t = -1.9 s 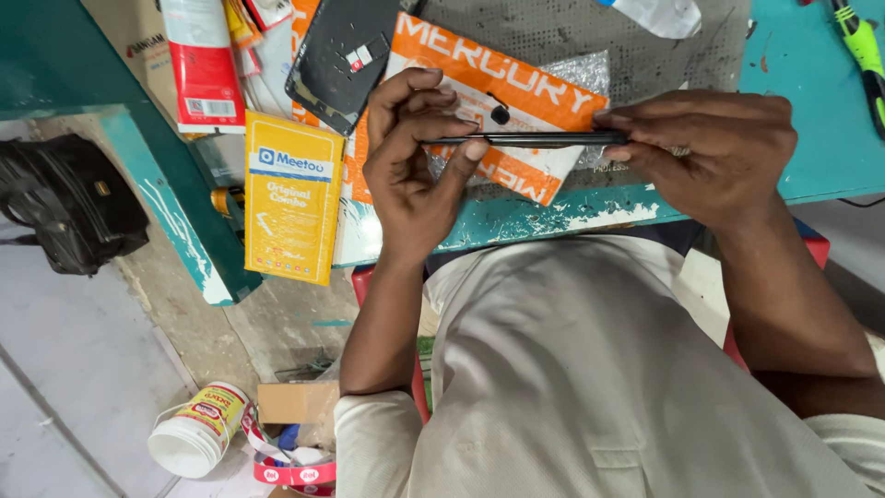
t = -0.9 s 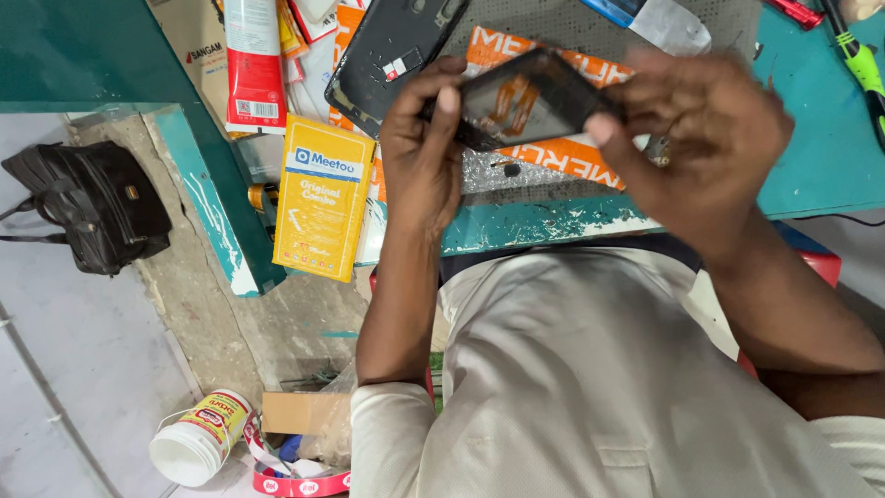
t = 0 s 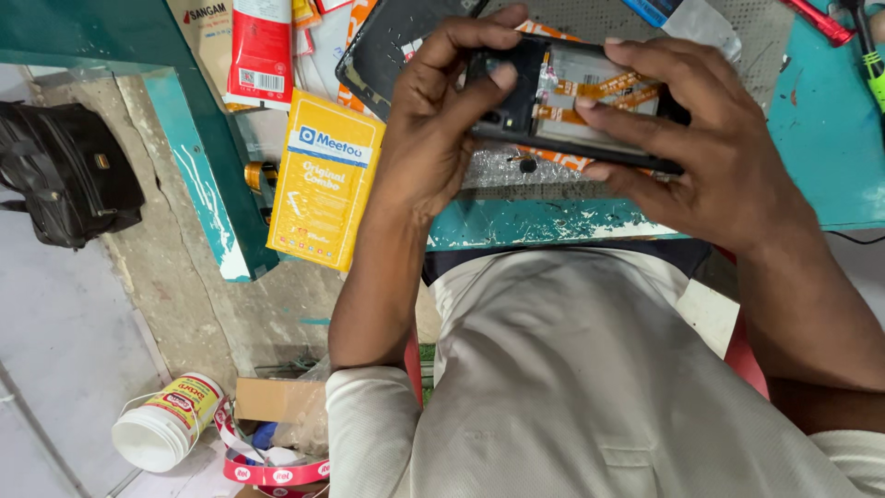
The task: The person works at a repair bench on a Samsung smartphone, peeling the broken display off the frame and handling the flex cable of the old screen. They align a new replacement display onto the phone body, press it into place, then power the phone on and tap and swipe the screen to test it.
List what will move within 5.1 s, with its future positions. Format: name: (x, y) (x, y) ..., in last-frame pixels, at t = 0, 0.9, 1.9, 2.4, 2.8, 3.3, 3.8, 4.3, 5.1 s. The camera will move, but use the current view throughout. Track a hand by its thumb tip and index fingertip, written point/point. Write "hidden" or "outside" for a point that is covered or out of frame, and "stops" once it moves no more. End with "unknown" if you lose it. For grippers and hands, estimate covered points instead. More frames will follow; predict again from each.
black smartphone with Meetoo display film: (578, 102) (600, 93) (675, 125) (691, 126) (691, 133) (562, 89) (665, 77) (588, 108) (573, 116)
left hand: (502, 77)/(504, 42) (542, 101)/(516, 49) (590, 162)/(605, 140) (603, 161)/(601, 127) (601, 167)/(591, 137) (505, 69)/(488, 43) (455, 103)/(447, 59) (512, 165)/(483, 113) (511, 167)/(460, 114)
right hand: (590, 174)/(588, 109) (718, 129)/(622, 106) (687, 165)/(725, 161) (671, 173)/(682, 197) (763, 129)/(771, 66) (633, 150)/(623, 98) (683, 148)/(720, 113) (620, 173)/(621, 143) (616, 174)/(634, 83)

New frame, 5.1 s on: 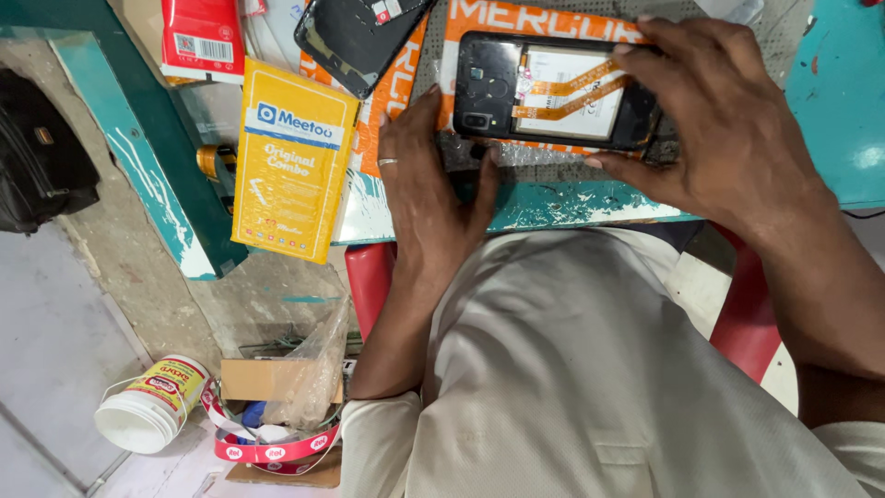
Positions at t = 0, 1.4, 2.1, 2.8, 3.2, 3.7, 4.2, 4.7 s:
black smartphone with Meetoo display film: (559, 94) (558, 93) (562, 91) (577, 87) (573, 89) (572, 84) (564, 110) (536, 127)
small black fingerprint sensor with flex cable: (478, 151) (520, 187) (621, 111) (632, 92) (630, 96) (659, 79) (659, 91) (574, 142)
orange and white Mercury packet: (556, 72) (556, 72) (556, 72) (556, 72) (578, 79) (578, 76) (570, 98) (566, 89)
left hand: (489, 151)/(430, 91) (510, 195)/(499, 185) (547, 164)/(495, 81) (532, 217)/(504, 100) (551, 208)/(506, 57) (518, 176)/(507, 15) (513, 179)/(519, 22) (445, 169)/(417, 172)
right hand: (604, 160)/(629, 58) (572, 198)/(585, 170) (640, 118)/(652, 105) (649, 110)/(657, 94) (642, 110)/(656, 95) (667, 110)/(677, 92) (646, 127)/(674, 92) (622, 133)/(624, 125)

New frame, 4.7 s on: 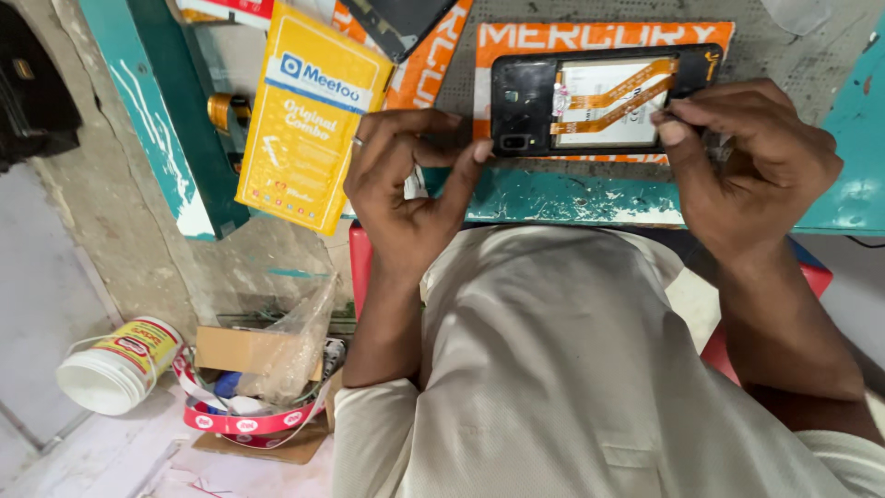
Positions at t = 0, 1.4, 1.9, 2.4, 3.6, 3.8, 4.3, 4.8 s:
black smartphone with Meetoo display film: (603, 101) (580, 73) (564, 71) (567, 69) (579, 68) (585, 67) (599, 80) (594, 87)
small black fingerprint sensor with flex cable: (661, 116) (487, 57) (451, 60) hidden hidden hidden (510, 63) (497, 80)
left hand: (489, 140)/(461, 140) (495, 145)/(508, 101) (485, 150)/(504, 98) (494, 152)/(506, 107) (479, 143)/(486, 80) (483, 141)/(489, 78) (499, 145)/(496, 84) (507, 151)/(486, 98)
right hand: (674, 122)/(680, 112) (559, 131)/(525, 91) (558, 133)/(510, 89) (548, 130)/(501, 82) (550, 128)/(512, 83) (550, 116)/(515, 77) (573, 121)/(540, 77) (556, 141)/(518, 91)

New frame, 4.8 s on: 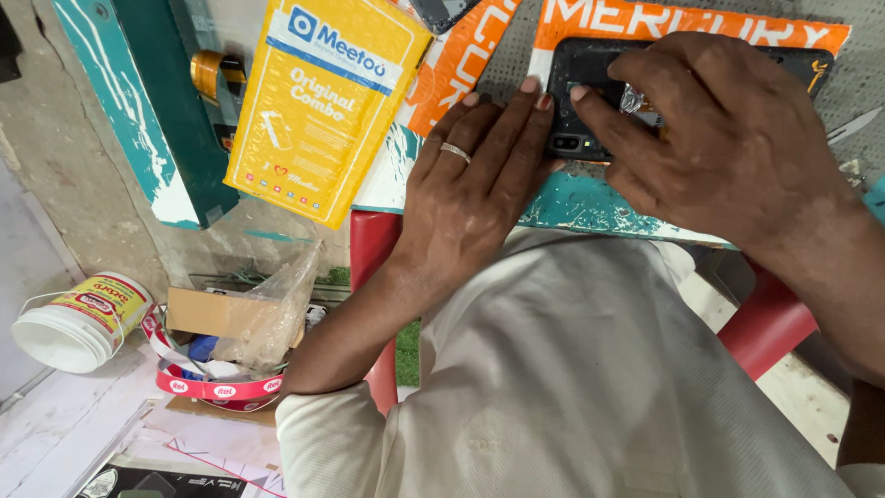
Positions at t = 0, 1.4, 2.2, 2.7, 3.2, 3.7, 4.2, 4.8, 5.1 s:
black smartphone with Meetoo display film: (684, 102) (694, 116) (778, 185) (694, 227) (691, 234) (689, 222) (685, 211) (684, 205) (692, 208)
small black fingerprint sensor with flex cable: (581, 90) hidden (770, 185) (770, 185) (654, 221) (666, 203) (657, 176) (650, 158) (665, 166)
left hand: (557, 158)/(544, 96) (652, 188)/(674, 119) (641, 361)/outside (536, 269)/(650, 137) (425, 185)/(589, 172) (423, 172)/(604, 166) (427, 155)/(596, 152) (428, 117)/(587, 142) (430, 128)/(594, 146)
right hand: (617, 153)/(586, 93) (736, 172)/(761, 111) outside (742, 263)/(766, 249) (743, 262)/(746, 251) (743, 258)/(742, 242) (742, 258)/(742, 233) (757, 253)/(745, 229) (756, 254)/(750, 230)

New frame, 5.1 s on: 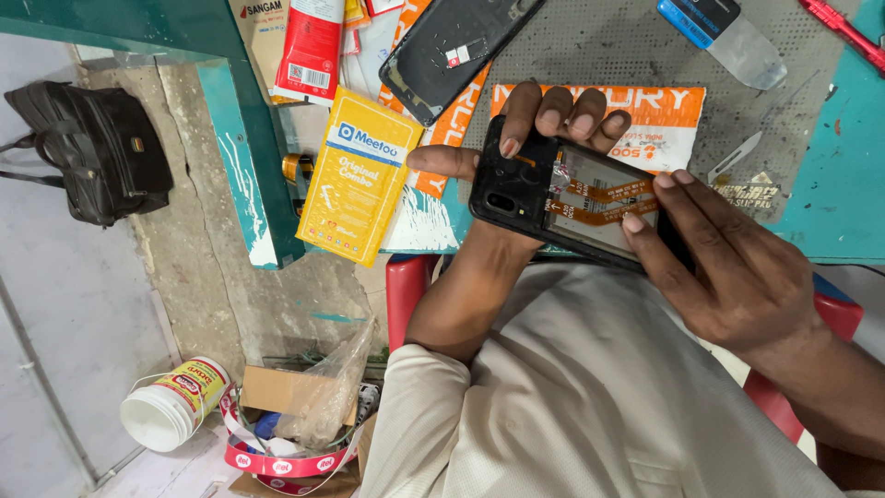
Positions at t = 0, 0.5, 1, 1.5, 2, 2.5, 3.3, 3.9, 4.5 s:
black smartphone with Meetoo display film: (584, 198) (657, 117) (660, 137) (587, 205) (589, 203) (641, 123) (671, 190) (655, 167) (650, 187)
small black fingerprint sensor with flex cable: (510, 154) (512, 160) (514, 166) (515, 173) (521, 171) hidden hidden hidden hidden
left hand: (408, 168)/(507, 165) (477, 84)/(582, 89) (541, 124)/(586, 97) (434, 108)/(516, 180) (446, 102)/(517, 180) (615, 128)/(567, 49) (674, 213)/(656, 134) (665, 203)/(627, 110) (662, 215)/(629, 140)
right hand: (650, 230)/(629, 208) (688, 188)/(694, 165) (693, 202)/(720, 178) (647, 223)/(633, 214) (646, 224)/(637, 217) (673, 208)/(681, 172) (711, 133)/(740, 75) (659, 286)/(670, 295) (660, 296)/(682, 311)

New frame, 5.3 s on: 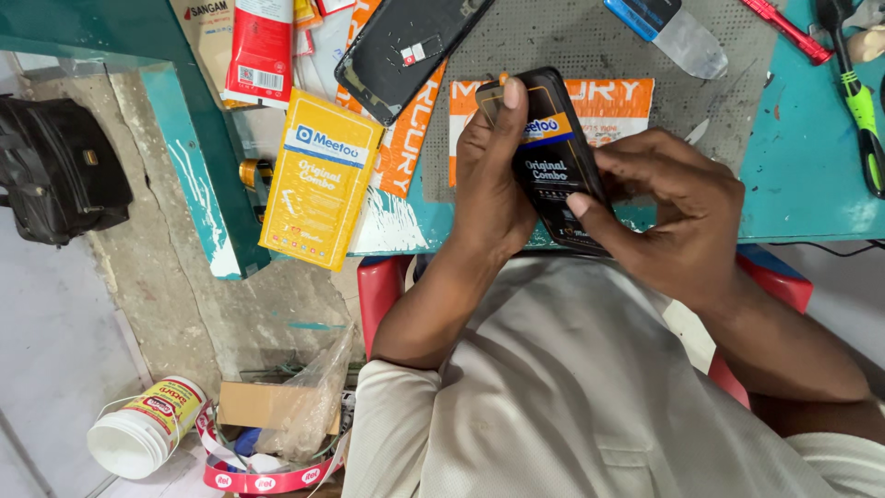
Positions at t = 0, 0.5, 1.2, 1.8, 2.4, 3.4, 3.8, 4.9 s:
black smartphone with Meetoo display film: (553, 163) (561, 160) (563, 158) (565, 159) (574, 146) (588, 142) (592, 142) (598, 139)
left hand: (510, 87)/(541, 111) (523, 86)/(548, 107) (525, 83)/(548, 101) (534, 83)/(553, 107) (485, 72)/(575, 72) (460, 85)/(573, 65) (466, 87)/(575, 71) (476, 88)/(513, 64)
right hand: (583, 201)/(596, 158) (616, 163)/(608, 161) (610, 155)/(608, 154) (613, 152)/(609, 169) (641, 133)/(626, 139) (653, 119)/(611, 116) (659, 124)/(620, 126) (663, 121)/(623, 129)

